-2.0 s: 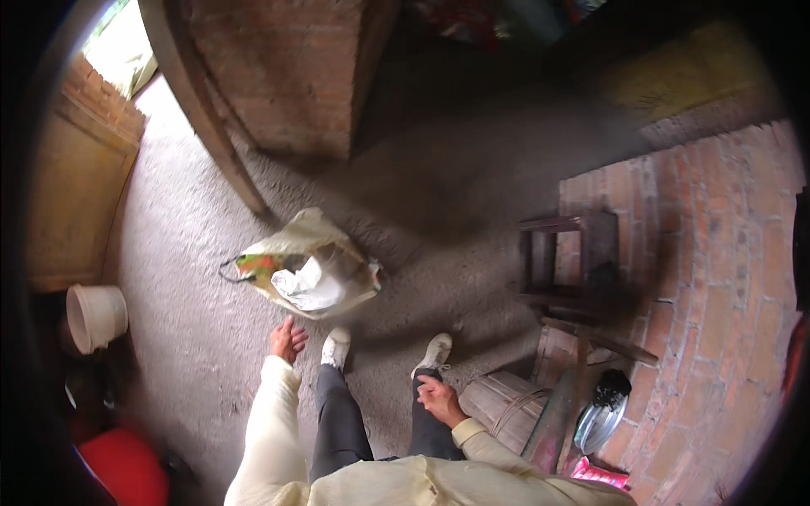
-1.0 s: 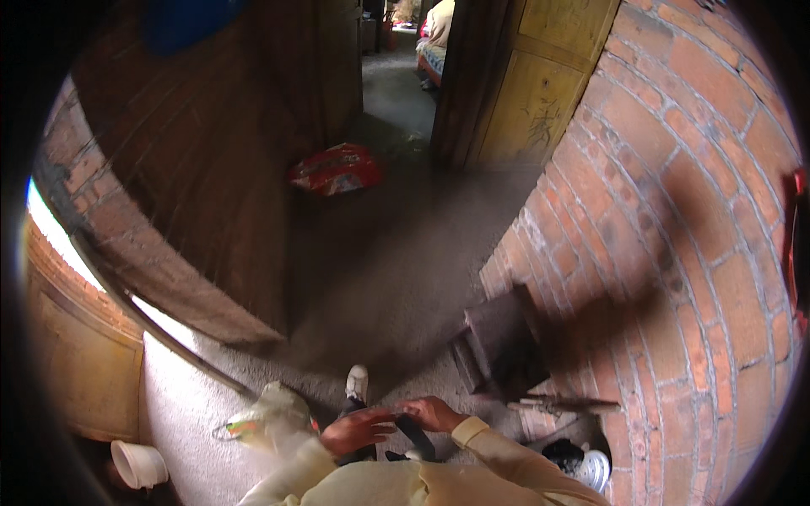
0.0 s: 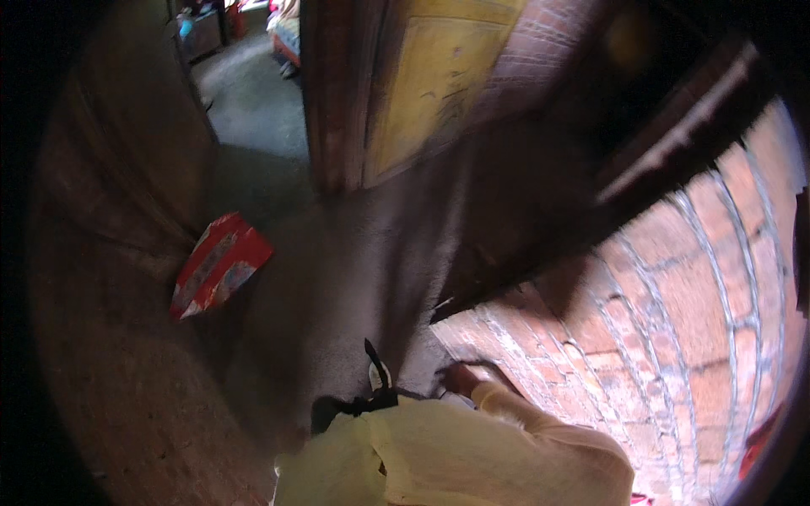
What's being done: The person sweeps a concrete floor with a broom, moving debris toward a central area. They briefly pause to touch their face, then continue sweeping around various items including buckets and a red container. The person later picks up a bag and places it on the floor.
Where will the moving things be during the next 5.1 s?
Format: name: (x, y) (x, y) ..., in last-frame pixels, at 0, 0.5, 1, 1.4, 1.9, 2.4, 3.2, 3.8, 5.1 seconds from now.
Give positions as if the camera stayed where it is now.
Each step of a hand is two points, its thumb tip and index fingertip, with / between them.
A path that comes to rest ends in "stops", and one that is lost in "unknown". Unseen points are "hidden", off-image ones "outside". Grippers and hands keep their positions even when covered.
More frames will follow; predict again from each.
red plastic bag: (220, 263) (220, 263) (220, 263) (220, 263) (220, 263) (226, 251) (195, 228) (174, 261) (164, 269)
left hand: (300, 419)/(302, 425) (261, 346)/(262, 351) (240, 235)/(243, 241) (254, 234)/(257, 239) (267, 226)/(266, 224) (261, 231)/(262, 231) (186, 228)/(187, 226) (160, 263)/(159, 264) (208, 236)/(208, 239)
right hand: (439, 381)/(435, 377) (378, 301)/(378, 300) (362, 247)/(361, 246) (351, 213)/(349, 212) (364, 280)/(366, 283) (357, 277)/(358, 282) (302, 203)/(301, 206) (269, 184)/(267, 186) (321, 202)/(325, 205)

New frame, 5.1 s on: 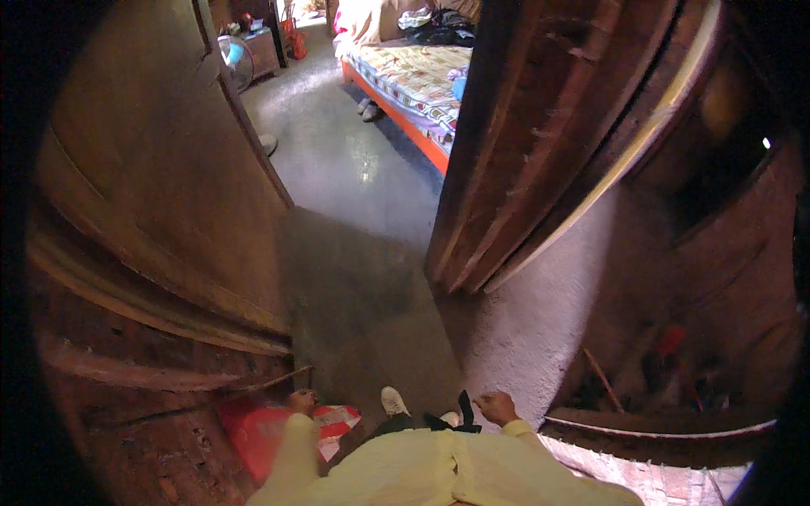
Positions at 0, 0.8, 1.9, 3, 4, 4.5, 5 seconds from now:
left hand: (314, 392)/(314, 393) (404, 373)/(397, 374) (523, 398)/(518, 399) outside unknown
right hand: (480, 401)/(481, 398) (522, 464)/(521, 457) outside outside outside unknown

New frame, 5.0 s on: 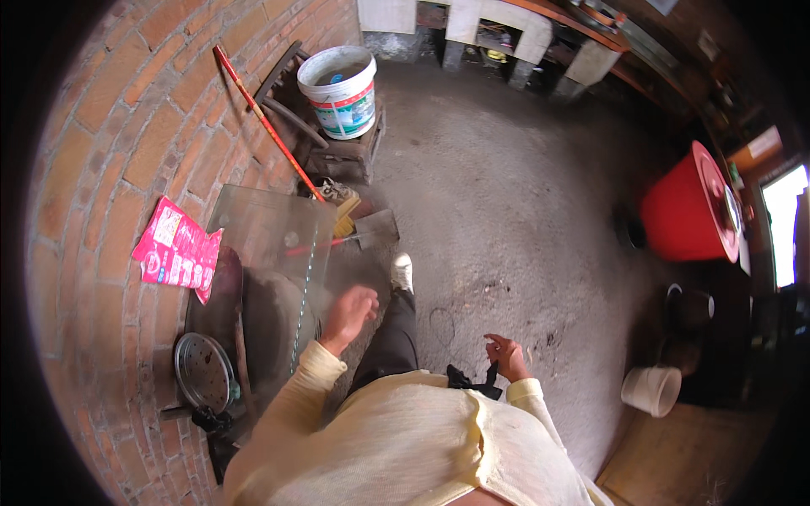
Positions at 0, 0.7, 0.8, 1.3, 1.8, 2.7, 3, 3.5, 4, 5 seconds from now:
small red-handled shovel: (352, 237) (352, 237) (352, 237) (352, 237) (352, 237) (348, 237) (371, 219) (386, 205) (409, 207) (539, 186)
long red-handled broom: (280, 143) (266, 129) (264, 127) (291, 159) (291, 159) (291, 159) (291, 159) (282, 143) (286, 146) (436, 234)
left hand: (370, 300)/(376, 296) (304, 139)/(301, 142) (299, 137)/(297, 139) (331, 174)/(330, 175) (343, 249)/(341, 252) (323, 245)/(325, 250) (366, 219)/(361, 221) (393, 184)/(388, 185) (413, 182)/(415, 189) (539, 160)/(539, 159)
right hand: (491, 348)/(487, 340) (486, 183)/(481, 184) (482, 169)/(477, 171) (464, 140)/(460, 143) (470, 173)/(468, 176) (455, 178)/(453, 182) (399, 167)/(396, 170) (278, 130)/(268, 138) (277, 127)/(277, 132) (444, 197)/(437, 219)

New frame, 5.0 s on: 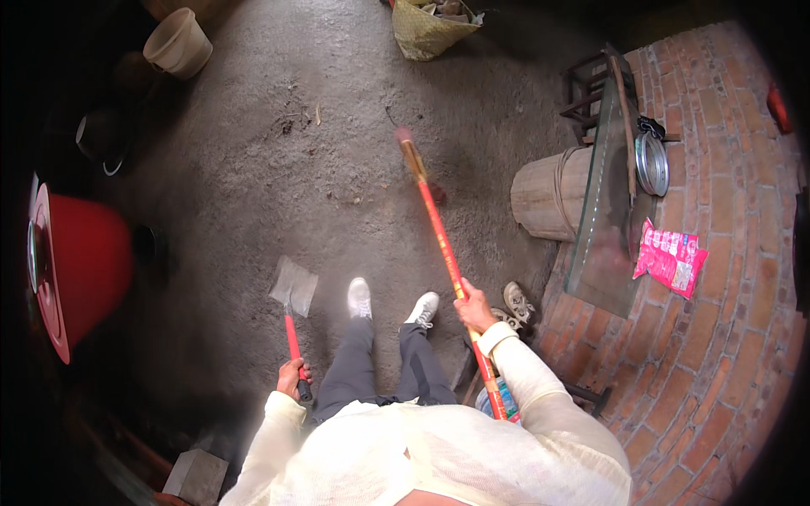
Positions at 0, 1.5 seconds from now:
small red-handled shovel: (291, 324) (292, 172)
long red-handled broom: (451, 263) (537, 149)
left hand: (300, 359)/(300, 361) (289, 206)/(295, 207)
right hand: (458, 303)/(462, 279) (541, 153)/(547, 141)

